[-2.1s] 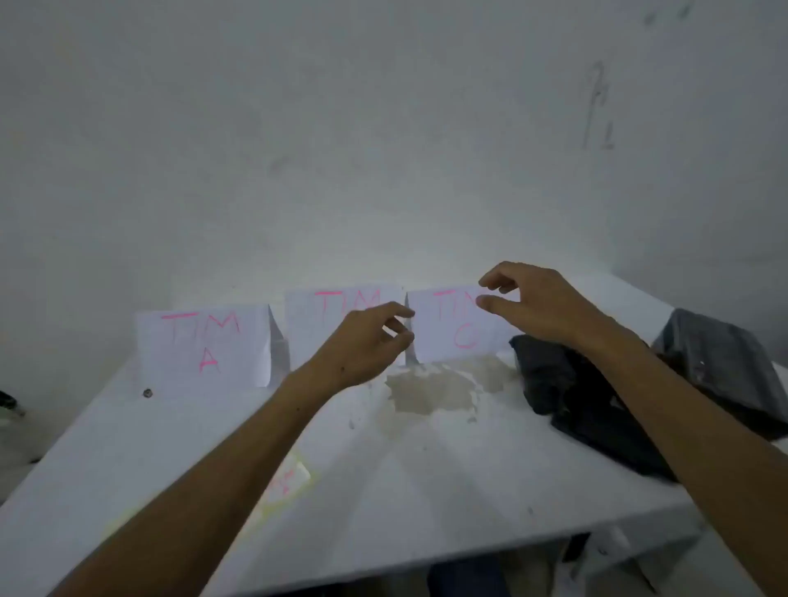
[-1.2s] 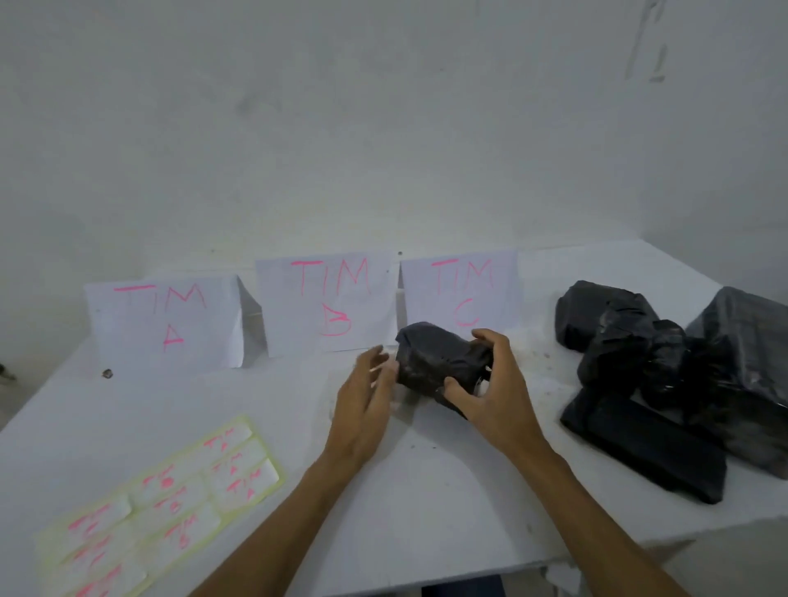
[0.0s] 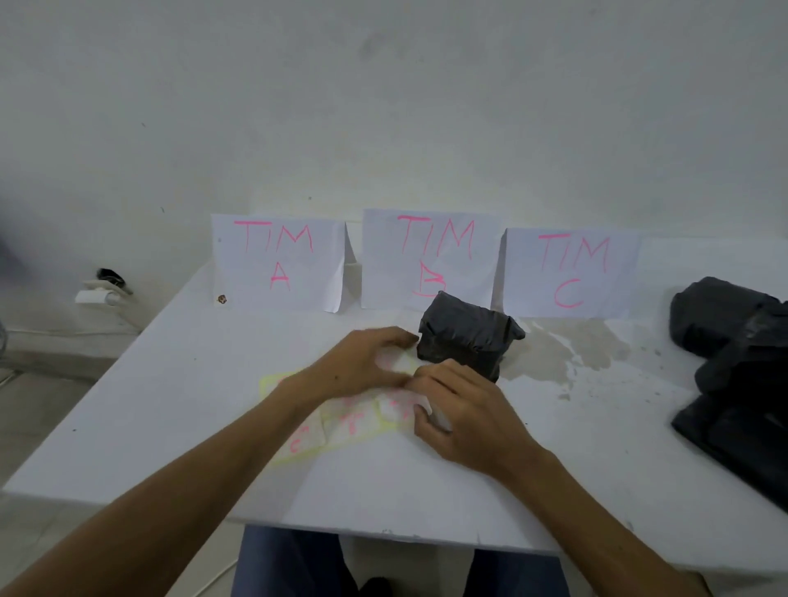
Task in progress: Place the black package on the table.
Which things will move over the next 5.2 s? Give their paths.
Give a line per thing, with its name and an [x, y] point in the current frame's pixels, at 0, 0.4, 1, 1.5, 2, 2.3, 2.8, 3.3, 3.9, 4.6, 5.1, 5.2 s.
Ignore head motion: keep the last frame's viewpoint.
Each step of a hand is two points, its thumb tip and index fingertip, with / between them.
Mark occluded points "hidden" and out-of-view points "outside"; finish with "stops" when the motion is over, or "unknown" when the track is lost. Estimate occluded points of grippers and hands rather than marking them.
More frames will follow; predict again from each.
small boxy black package: [467, 334] [467, 334] [467, 334] [467, 334] [467, 334] [467, 334] [467, 334] [467, 334] [464, 334] [486, 326] [532, 330] [537, 331]
yellow label sheet: [345, 416] [334, 403] [318, 402] [327, 403] [342, 403] stops
white label with pink writing: [274, 411] [274, 411] [274, 411] [251, 367] [305, 327] [393, 312] [475, 297] [472, 309] [466, 313] [484, 306] [529, 309] [535, 310]
left hand: [412, 384]/[414, 342] [291, 376]/[295, 361] [321, 385]/[289, 378] [287, 367]/[281, 377] [335, 328]/[327, 333] [414, 311]/[414, 320] [451, 298]/[447, 288] [454, 304]/[452, 293] [447, 312]/[451, 312] [467, 362]/[470, 303] [513, 366]/[508, 301] [520, 367]/[515, 301]
right hand: [417, 399]/[415, 389] [377, 391]/[388, 386] [339, 385]/[335, 373] [336, 389]/[334, 374] [336, 362]/[348, 323] [407, 322]/[413, 301] [494, 302]/[501, 290] [480, 308]/[490, 304] [472, 329]/[469, 312] [511, 349]/[517, 305] [698, 333]/[767, 290] [713, 344]/outside

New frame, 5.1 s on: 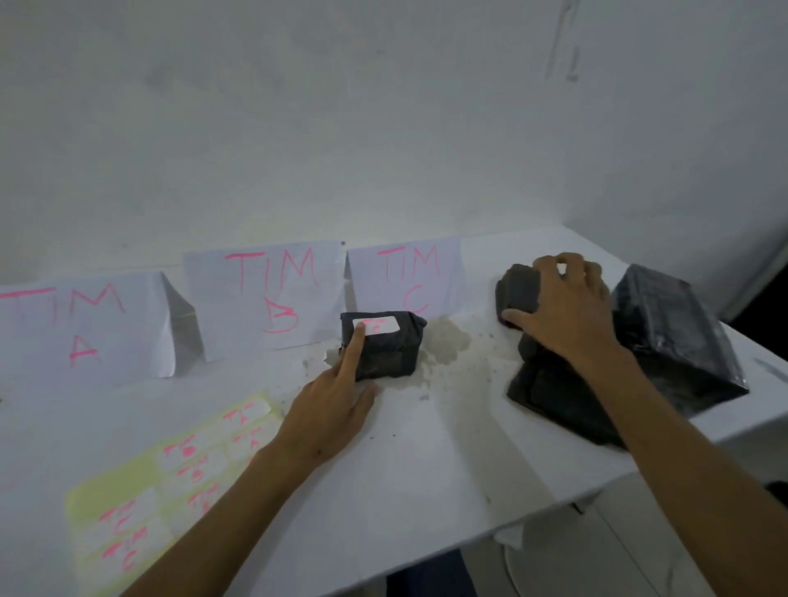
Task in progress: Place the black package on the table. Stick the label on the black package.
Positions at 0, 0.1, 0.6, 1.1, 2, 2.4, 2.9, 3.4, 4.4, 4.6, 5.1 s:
cylindrical black package: [554, 330] [556, 330] [484, 297] [325, 378] [291, 368] [291, 368] [291, 368] [291, 368] [276, 371] stops
yellow label sheet: [179, 489] [179, 489] [179, 489] [166, 487] [153, 486] [151, 492] [148, 490] [149, 488] [144, 497] stops
white label with pink writing: [244, 412] [244, 412] [244, 412] [244, 412] [244, 412] [244, 412] [224, 416] [306, 442] [325, 372] [317, 372] [314, 375]
left hand: [372, 382]/[354, 322] [380, 381]/[360, 321] [366, 384]/[335, 318] [238, 424]/[241, 390] [204, 448]/[196, 419] [204, 448]/[194, 421] [205, 447]/[191, 422] [171, 435]/[189, 416] [272, 373]/[277, 356] [266, 375]/[278, 365] [285, 372]/[275, 355]
right hand: [507, 315]/[542, 271] [519, 321]/[568, 277] [494, 283]/[515, 251] [319, 387]/[336, 317] [241, 419]/[242, 414] [227, 413]/[241, 409] [201, 407]/[209, 411] [282, 444]/[275, 426] [305, 374]/[318, 364] [293, 374]/[307, 360] [300, 373]/[322, 343]

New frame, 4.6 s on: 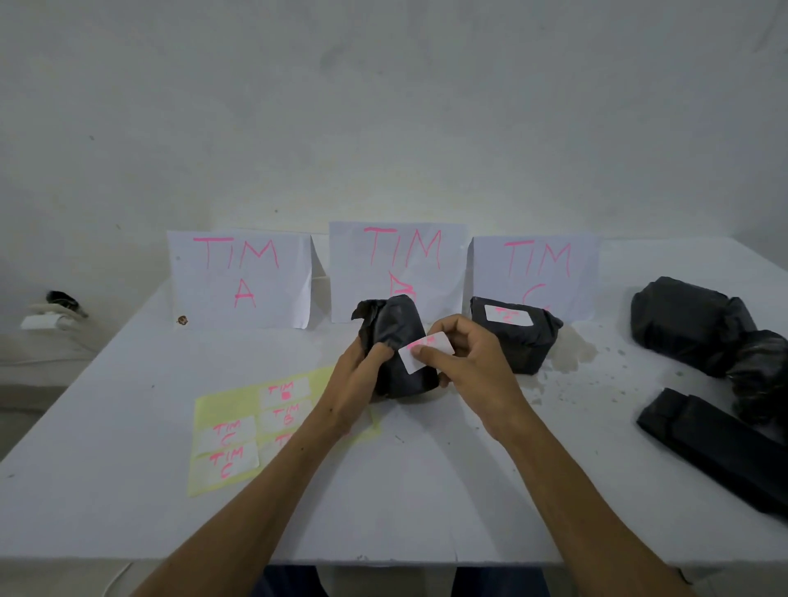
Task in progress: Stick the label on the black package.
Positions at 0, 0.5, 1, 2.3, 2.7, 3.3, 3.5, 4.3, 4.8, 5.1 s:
cylindrical black package: [398, 346] [396, 347] [387, 340] [587, 345] [589, 353] stops
flat slim black package: [718, 448] [718, 448] [718, 448] [718, 448] [718, 448] [701, 452] [689, 448] [419, 350] [412, 369] [411, 375]
white label with pink writing: [426, 352] [422, 354] [408, 344] [590, 337] stops
left hand: [387, 344]/[397, 337] [406, 345]/[394, 328] [399, 335]/[397, 327] [488, 401]/[473, 379] [537, 425]/[527, 415] [562, 430]/[547, 423] [562, 429]/[548, 423] [406, 344]/[405, 335] [369, 388]/[368, 328] [313, 409]/[307, 365]
right hand: [414, 348]/[428, 338] [420, 349]/[443, 325] [416, 361]/[421, 329] [551, 367]/[629, 329] [665, 380]/[681, 366] [657, 458]/[660, 398] [639, 431]/[638, 390] [453, 352]/[442, 333] [438, 369]/[440, 344] [441, 371]/[440, 337]

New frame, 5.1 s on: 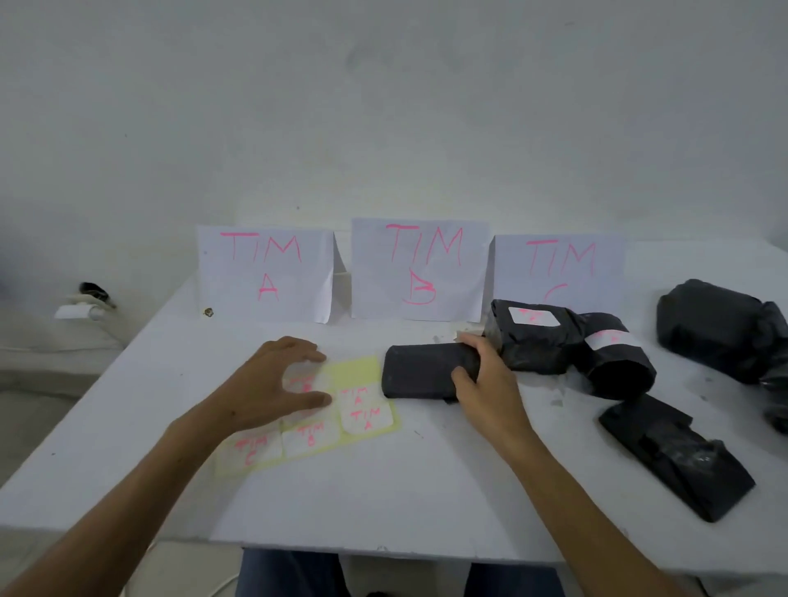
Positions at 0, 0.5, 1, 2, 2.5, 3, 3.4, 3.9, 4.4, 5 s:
flat rectangular black package: [677, 455] [677, 455] [677, 455] [677, 455] [677, 455] [677, 455] [677, 455] [677, 455] [677, 455] [655, 438]
white label with pink writing: [304, 380] [304, 380] [302, 384] [427, 366] [423, 365] [428, 369] [421, 368] [422, 370] [433, 367] [433, 367]
left hand: [334, 401]/[327, 359] [312, 395]/[299, 364] [287, 380]/[280, 381] [418, 357]/[407, 360] [422, 352]/[406, 356] [406, 371]/[415, 372] [403, 384]/[399, 369] [407, 382]/[404, 354] [571, 424]/[577, 403] [613, 453]/[617, 415]
right hand: [460, 368]/[459, 335] [349, 385]/[346, 380] [341, 392]/[338, 385] [436, 357]/[435, 367] [426, 358]/[434, 365] [432, 363]/[433, 355] [442, 375]/[444, 364] [460, 397]/[452, 378] [650, 348]/[639, 353] [641, 466]/[637, 421]

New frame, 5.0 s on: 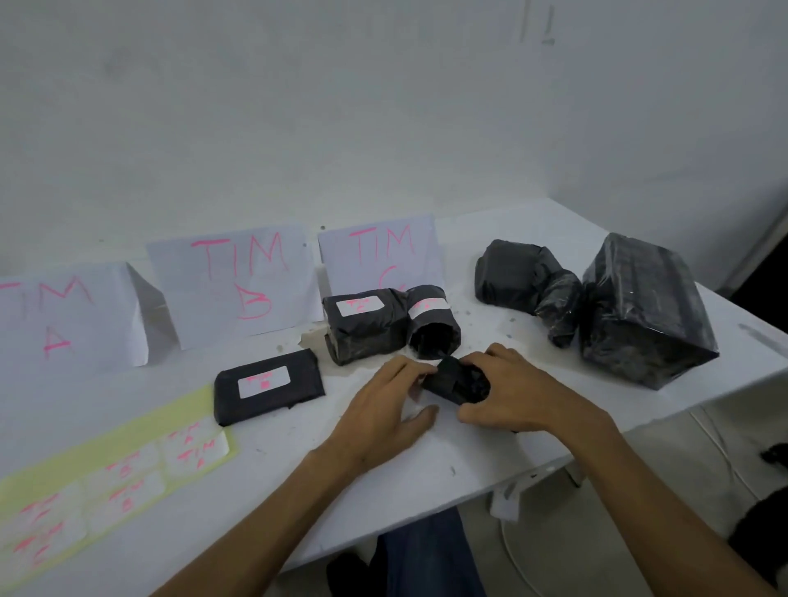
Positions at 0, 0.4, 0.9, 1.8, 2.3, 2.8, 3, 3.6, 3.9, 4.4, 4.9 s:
flat rectangular black package: [465, 383] [392, 400] [274, 395] [193, 409] [194, 420] [193, 420] [192, 421] [195, 423] [195, 423] [195, 423] [191, 418]
yellow label sheet: [113, 482] [113, 482] [113, 482] [50, 471] [52, 479] [34, 483] stops
white label with pink writing: [188, 436] [188, 436] [188, 436] [188, 436] [188, 436] [107, 427] [115, 421] [209, 392] [212, 400] [213, 409] [211, 401]
left hand: [438, 406]/[438, 373] [367, 358]/[369, 359] [210, 371]/[209, 377] [98, 436]/[105, 421] [133, 439]/[108, 424] [40, 438]/[40, 416] [65, 418]/[66, 401] [157, 395]/[154, 382] [164, 400]/[160, 392] [170, 411]/[175, 405] [214, 441]/[196, 397]
right hand: [458, 410]/[459, 372] [403, 371]/[399, 388] [292, 389]/[298, 394] [210, 394]/[216, 379] [222, 400]/[226, 390] [216, 413]/[222, 394] [216, 407]/[223, 387] [196, 386]/[204, 360] [201, 389]/[207, 377] [208, 400]/[212, 388] [235, 410]/[233, 392]

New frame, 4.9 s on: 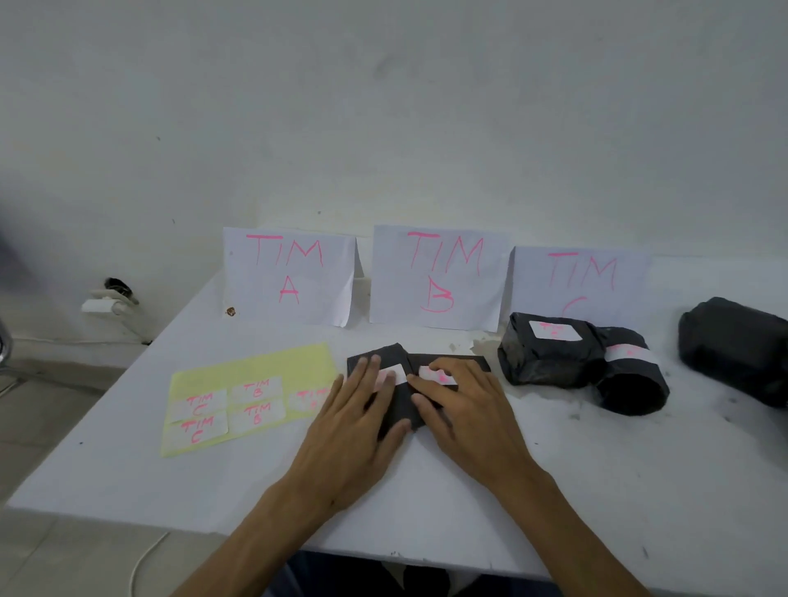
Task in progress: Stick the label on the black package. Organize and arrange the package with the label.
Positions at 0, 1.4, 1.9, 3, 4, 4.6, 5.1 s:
large rounded black package: [735, 348] [752, 340] [739, 346] [752, 295] [408, 402] [403, 405] [413, 401]
yellow label sheet: [252, 396] [252, 396] [252, 396] [252, 396] [252, 396] [260, 393] [269, 389]
left hand: [404, 418]/[387, 371] [618, 473]/[611, 432] [614, 471]/[604, 428] [617, 470]/[608, 431] [365, 383]/[373, 351] [270, 405]/[270, 379] [270, 405]/[283, 374]
right hand: [421, 395]/[417, 378] [674, 355]/[710, 328] [679, 361]/[676, 328] outside [445, 368]/[448, 338] [408, 354]/[430, 328] [301, 386]/[296, 372]

